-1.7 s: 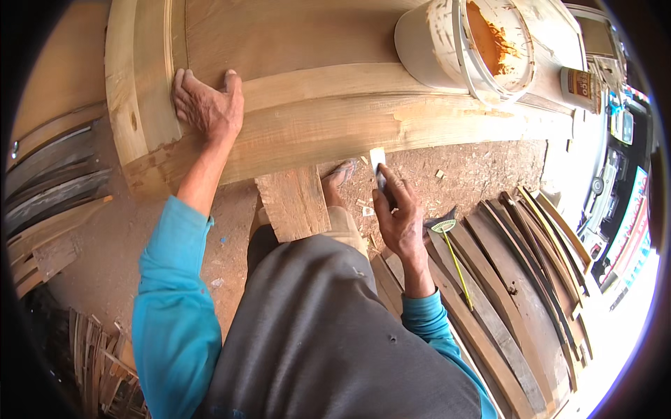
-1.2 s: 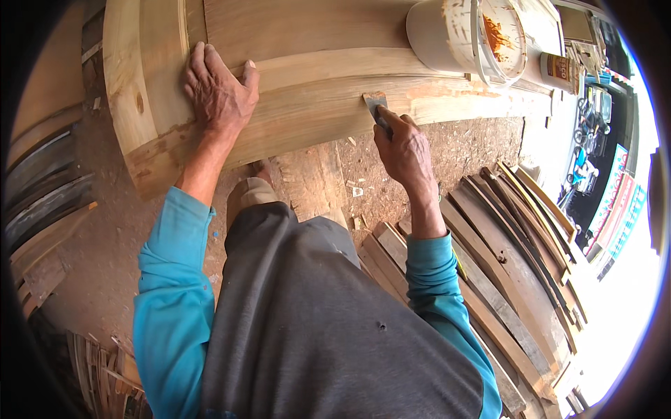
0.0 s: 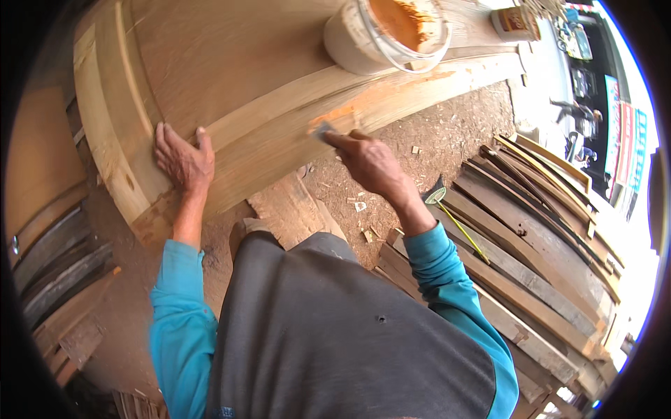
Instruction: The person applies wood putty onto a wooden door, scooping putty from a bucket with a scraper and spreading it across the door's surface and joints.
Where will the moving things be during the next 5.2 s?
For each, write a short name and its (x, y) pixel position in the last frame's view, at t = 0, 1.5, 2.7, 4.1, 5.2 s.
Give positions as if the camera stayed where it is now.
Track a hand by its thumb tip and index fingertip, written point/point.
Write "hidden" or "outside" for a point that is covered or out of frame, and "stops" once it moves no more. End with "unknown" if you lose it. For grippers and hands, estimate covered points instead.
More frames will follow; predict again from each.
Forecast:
metal putty scraper with dark handle: (329, 135) (379, 153) (241, 187) (298, 163) (313, 139)
left hand: (200, 129)/(165, 124) (163, 146)/(146, 137) (173, 244)/(136, 238) unknown
right hand: (339, 152)/(327, 135) (383, 162)/(381, 150) (244, 209)/(241, 186) (302, 174)/(300, 155) (312, 145)/(315, 159)

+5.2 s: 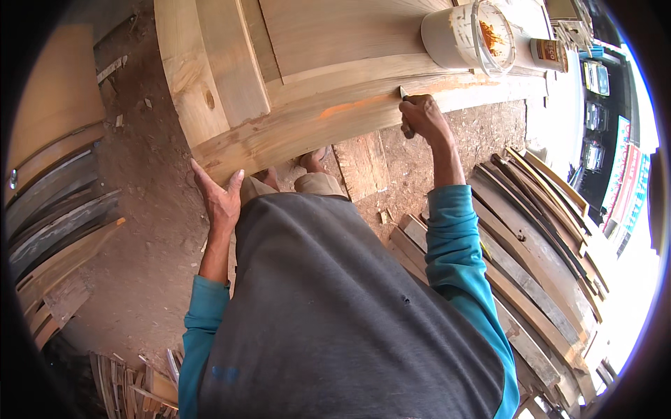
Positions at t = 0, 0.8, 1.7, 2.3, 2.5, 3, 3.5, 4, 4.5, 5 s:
metal putty scraper with dark handle: (406, 102) (316, 135) (262, 136) (240, 103) (231, 95) (244, 101) (236, 111) (229, 118) (222, 105) (215, 92)
right hand: (405, 106)/(402, 118) (317, 145)/(318, 132) (265, 156)/(267, 131) (255, 116)/(245, 101) (254, 104)/(238, 92) (259, 100)/(238, 94) (255, 113)/(236, 105) (251, 128)/(234, 115) (241, 115)/(228, 103) (228, 103)/(222, 94)

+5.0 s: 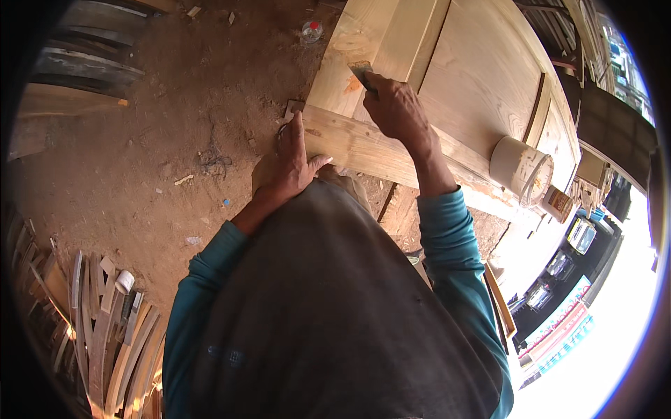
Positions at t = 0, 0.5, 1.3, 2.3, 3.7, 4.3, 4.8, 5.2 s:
metal putty scraper with dark handle: (366, 80) (353, 100) (355, 96) (335, 216) (404, 153) (406, 144) stops
right hand: (372, 98)/(367, 86) (356, 120)/(353, 101) (361, 112)/(362, 113) (331, 222)/(335, 213) (403, 164)/(402, 161) (405, 152)/(404, 162) (415, 150)/(414, 159) (415, 156)/(411, 167)

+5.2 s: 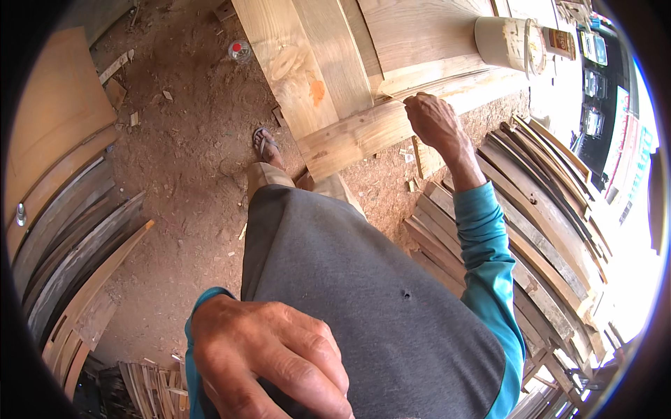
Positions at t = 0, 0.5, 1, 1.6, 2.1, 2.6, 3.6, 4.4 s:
metal putty scraper with dark handle: (399, 101) (398, 95) (396, 96) (336, 64) (304, 54) (298, 70) (430, 117) (551, 70)
left hand: outside outside outside outside outside outside (337, 273)/(345, 222) (296, 156)/(275, 155)
right hand: (413, 106)/(416, 115) (415, 103)/(417, 112) (407, 95)/(411, 103) (350, 75)/(341, 72) (316, 68)/(307, 54) (305, 85)/(305, 60) (429, 136)/(431, 117) (545, 88)/(541, 73)

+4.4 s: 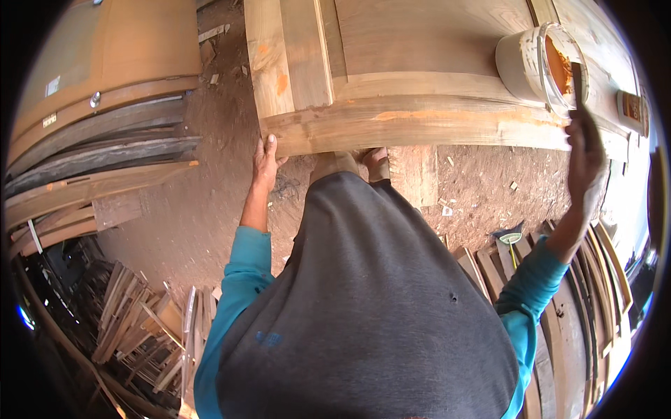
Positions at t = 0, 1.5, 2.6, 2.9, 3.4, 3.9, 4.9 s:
metal putty scraper with dark handle: (579, 94) (314, 138) (316, 142) (316, 140) (291, 142) (254, 152) (570, 69)
left hand: (271, 136)/(269, 134) (255, 199)/(274, 197) (258, 200)/(271, 201) (262, 203)/(274, 204) (261, 205)/(270, 206) (259, 192)/(262, 189) (279, 142)/(250, 135)
right hand: (568, 120)/(568, 102) (325, 157)/(314, 140) (323, 160)/(310, 140) (328, 157)/(314, 142) (308, 160)/(296, 145) (275, 165)/(263, 151) (576, 67)/(576, 70)

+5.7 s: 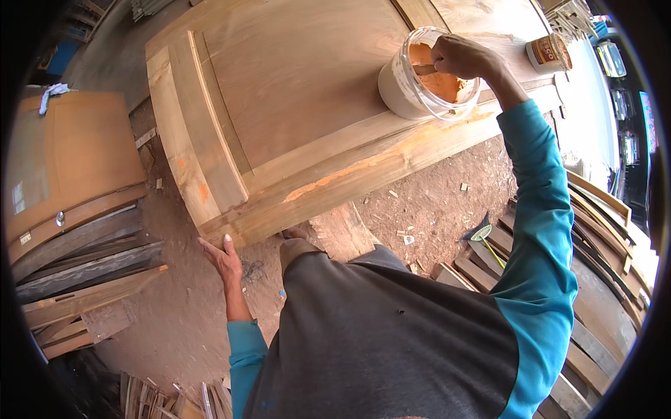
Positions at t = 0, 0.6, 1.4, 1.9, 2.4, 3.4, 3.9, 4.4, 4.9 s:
metal putty scraper with dark handle: (430, 69) (432, 66) (476, 122) (280, 219) (250, 217) (254, 202) (222, 229) (226, 228) (217, 231)
left hand: (226, 235)/(197, 237) (227, 235)/(198, 236) (218, 235)/(197, 232) (206, 244)/(201, 236) (195, 250)/(191, 242) (200, 254)/(203, 254) stops
right hand: (445, 57)/(450, 59) (446, 58)/(448, 64) (476, 131)/(466, 129) (285, 231)/(284, 221) (255, 233)/(254, 214) (258, 225)/(260, 218) (226, 245)/(228, 229) (234, 243)/(234, 235) (222, 243)/(224, 236)

